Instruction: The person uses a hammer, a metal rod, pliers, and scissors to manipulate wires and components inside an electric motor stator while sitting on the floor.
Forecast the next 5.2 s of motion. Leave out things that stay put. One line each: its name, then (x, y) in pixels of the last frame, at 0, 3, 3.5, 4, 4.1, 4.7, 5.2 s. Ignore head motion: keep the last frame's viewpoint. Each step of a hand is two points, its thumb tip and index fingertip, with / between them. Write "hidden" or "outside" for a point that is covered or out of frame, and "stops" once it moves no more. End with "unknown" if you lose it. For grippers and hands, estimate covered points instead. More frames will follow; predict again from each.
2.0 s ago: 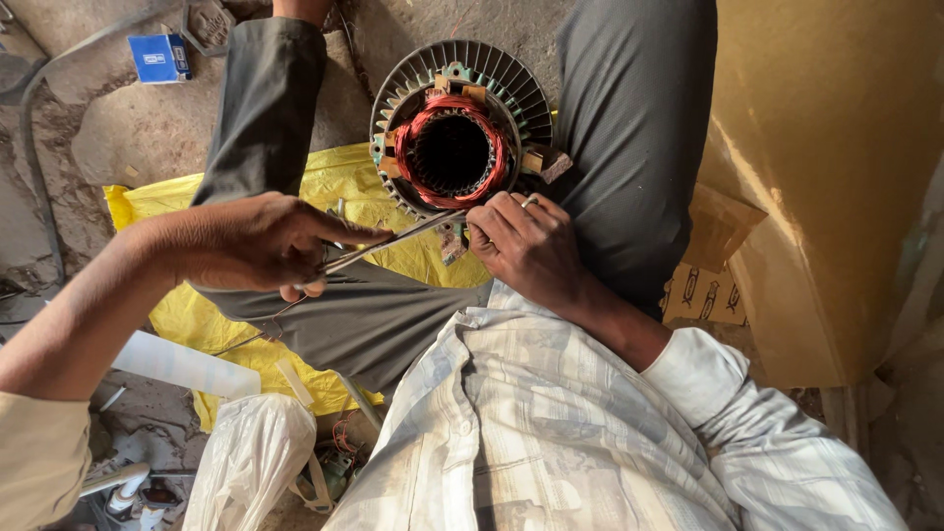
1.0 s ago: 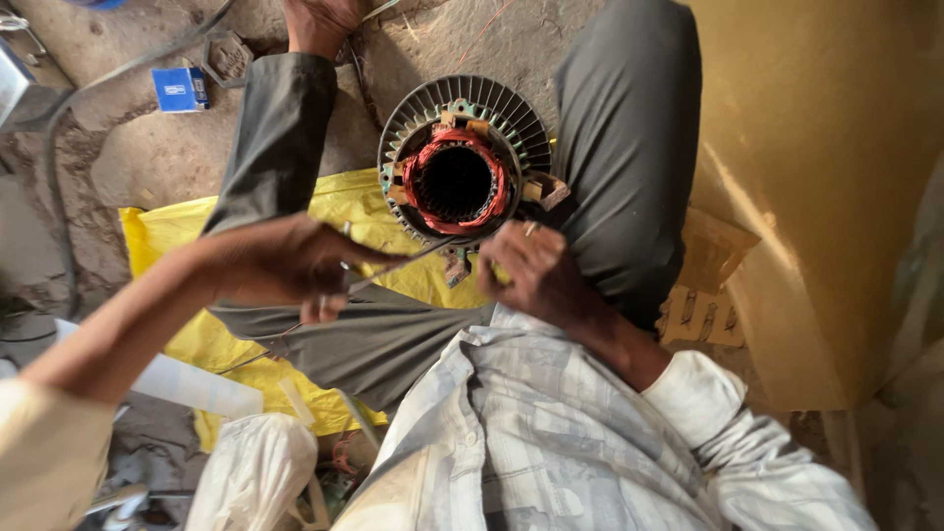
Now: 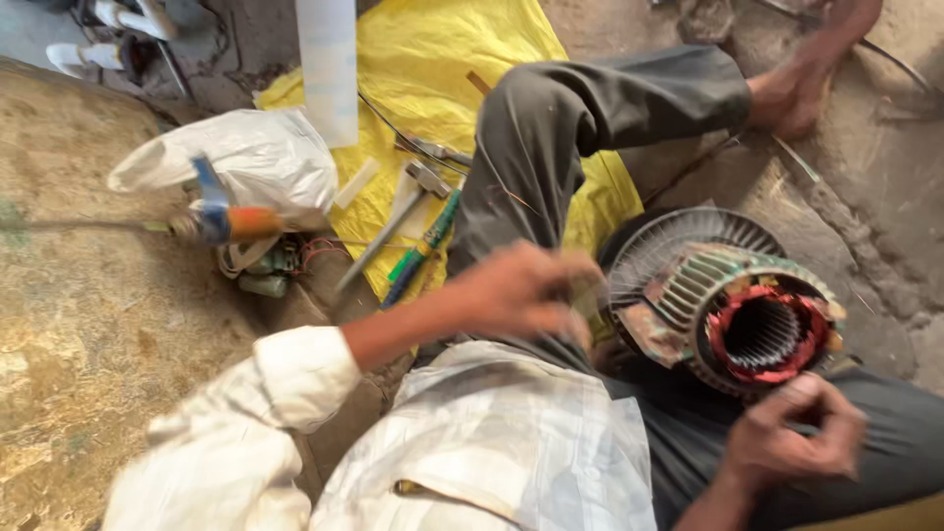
electric motor stator with copper windings: (730, 317) hidden (762, 306) (738, 334) (728, 346) (734, 343) (745, 338)
soldering iron with wooden handle: (199, 226) (199, 226) (199, 226) (392, 159) (421, 146) (491, 98) (491, 98)
left hand: (580, 336)/(594, 286) (464, 245)/(466, 228) (408, 194)/(403, 176) (429, 184)/(405, 180) (446, 163)/(423, 166) (623, 208)/(639, 184) outside

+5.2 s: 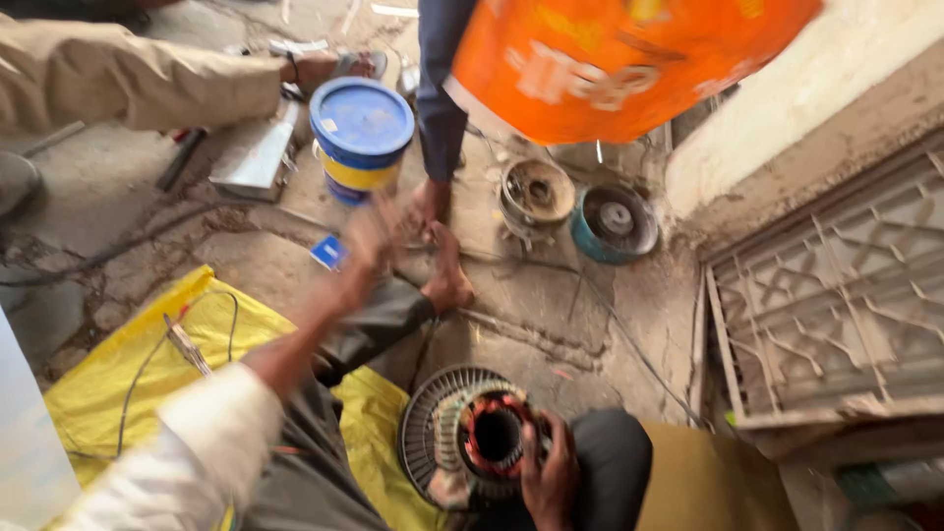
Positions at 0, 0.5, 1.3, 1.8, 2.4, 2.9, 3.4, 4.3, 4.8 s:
electric motor stator with copper windings: (487, 434) (486, 442) (487, 425) (491, 426) (489, 429) hidden hidden (487, 413) (473, 442)
left hand: (381, 217)/(413, 210) (328, 170)/(350, 151) (329, 323)/(329, 322) (337, 339)/(333, 325) (354, 316)/(346, 305) (465, 309)/(459, 290) (393, 319)/(387, 306) (473, 361)/(483, 343) (421, 469)/(426, 423)
right hand: (533, 421)/(544, 412) (531, 427)/(542, 416) (523, 405)/(547, 393) (525, 403)/(547, 391) (537, 396)/(555, 381) unknown

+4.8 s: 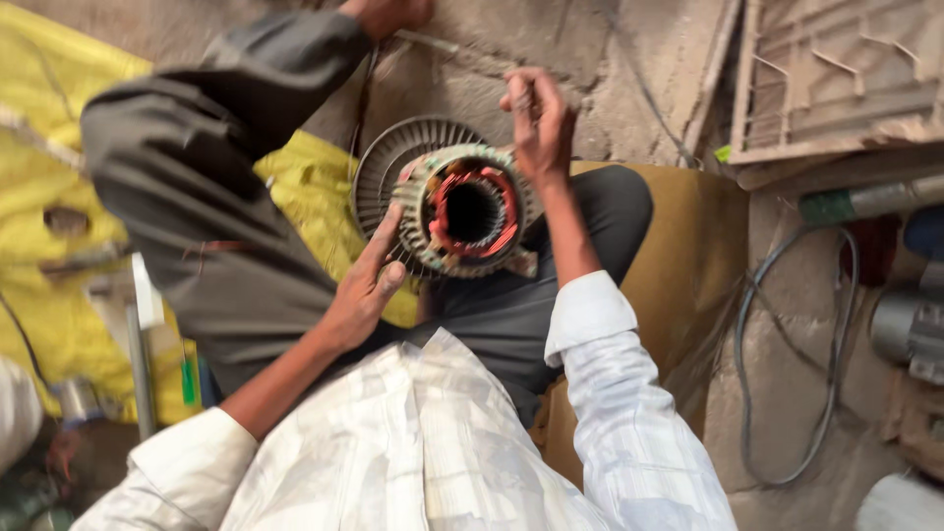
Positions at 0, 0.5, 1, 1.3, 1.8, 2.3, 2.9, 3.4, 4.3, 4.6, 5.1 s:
electric motor stator with copper windings: (465, 211) (449, 196) (446, 188) (432, 188) (463, 177) (492, 185) (491, 192) stops
metal scissors: hidden hidden hidden hidden hidden hidden (410, 273) (416, 252) (407, 244) (413, 263) (420, 236)
left hand: (408, 260)/(399, 200) outside (191, 370)/(175, 366) (236, 372)/(217, 361) (219, 342)/(187, 332) (287, 278)/(292, 280) (388, 327)/(406, 302) (366, 290)/(438, 242) (372, 258)/(431, 237) (376, 278)/(435, 248) (382, 242)/(447, 235)
right hand: (518, 77)/(508, 78) (485, 87)/(487, 69) (464, 96)/(452, 93) (426, 89)/(420, 89) (510, 136)/(515, 121) (484, 250)/(492, 238) (491, 243)/(499, 245) stops

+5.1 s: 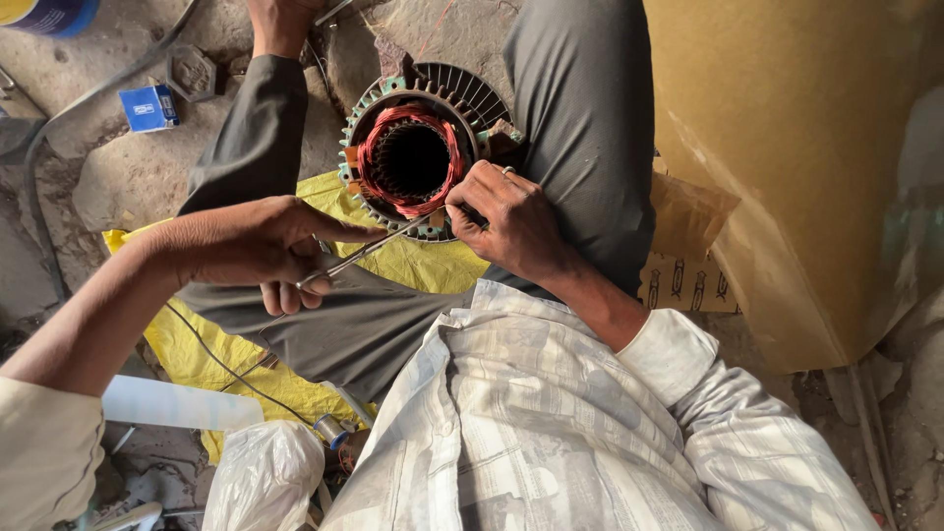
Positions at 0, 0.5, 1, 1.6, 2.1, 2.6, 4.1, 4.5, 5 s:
electric motor stator with copper windings: (411, 158) (412, 157) (411, 152) (405, 155) (406, 152) (401, 173) (366, 201) stops
metal scissors: (361, 254) (361, 275) (373, 257) (374, 274) (367, 260) (248, 245) (401, 268) (386, 273) (389, 273)
left hand: (322, 287)/(395, 229) (313, 322)/(385, 253) (348, 299)/(399, 228) (336, 334)/(388, 254) (340, 299)/(395, 233) (336, 248)/(255, 238) (430, 316)/(397, 247) (424, 333)/(379, 260) (415, 328)/(387, 250)
right hand: (452, 207)/(460, 205) (453, 212)/(460, 212) (447, 209)/(455, 207) (475, 215)/(475, 215) (467, 213)/(465, 213) (440, 128)/(451, 67) (410, 286)/(364, 265) (408, 296)/(363, 275) (413, 293)/(366, 263)

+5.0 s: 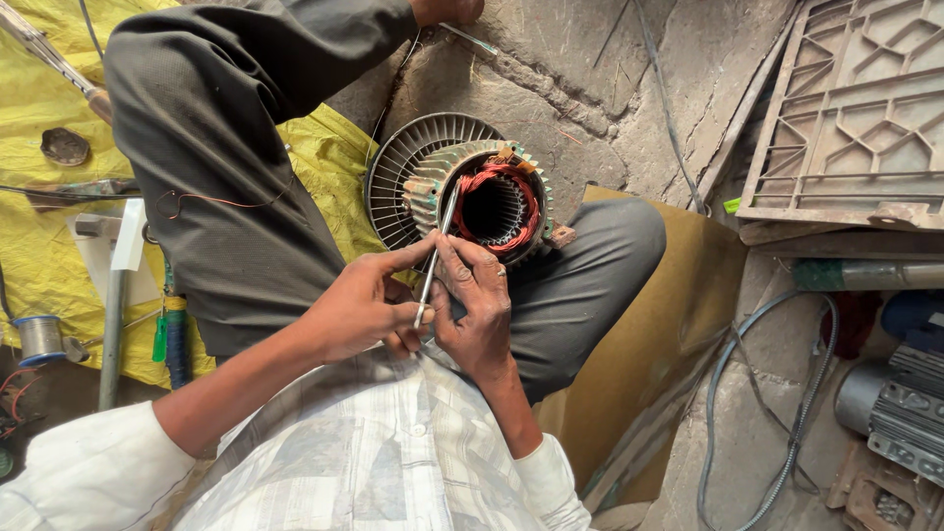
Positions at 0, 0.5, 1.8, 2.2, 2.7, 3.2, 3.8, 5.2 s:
electric motor stator with copper windings: (484, 201) (484, 201) (493, 194) (508, 206) (508, 193) (508, 193) (508, 193) (489, 208)
metal scissors: (435, 255) (431, 257) (498, 42) (455, 113) (361, 108) (414, 136) (348, 89) (420, 118)
roll of white cloth tape: hidden hidden hidden hidden hidden hidden (583, 68) (386, 139)
left hand: (423, 314)/(442, 235) (420, 312)/(436, 232) (513, 94)/outside (486, 156)/(454, 84) (402, 157)/(370, 108) (428, 182)/(411, 127) (380, 121)/(332, 66) (436, 181)/(417, 103)
right hand: (437, 285)/(440, 237) (435, 283)/(438, 235) (587, 173)/(586, 155) (590, 126)/(574, 110) (643, 47)/(648, 11) unknown

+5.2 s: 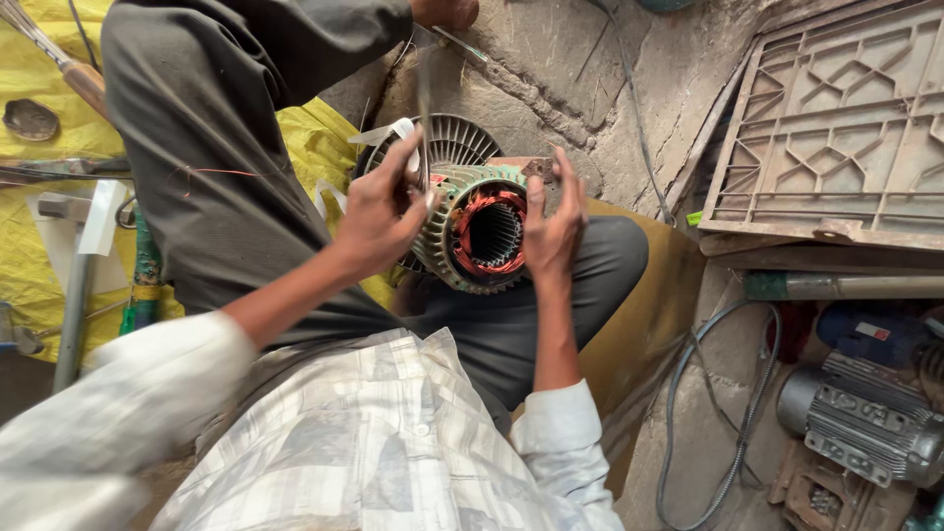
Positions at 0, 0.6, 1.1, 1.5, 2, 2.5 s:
metal scissors: (425, 136) (414, 252) (428, 240) (420, 243) (414, 246) (430, 240)
left hand: (435, 200)/(423, 120) (379, 293)/(434, 212) (424, 275)/(446, 211) (397, 291)/(437, 218) (380, 290)/(433, 221) (415, 274)/(450, 213)
right hand: (537, 180)/(557, 151) (490, 204)/(488, 188) stops

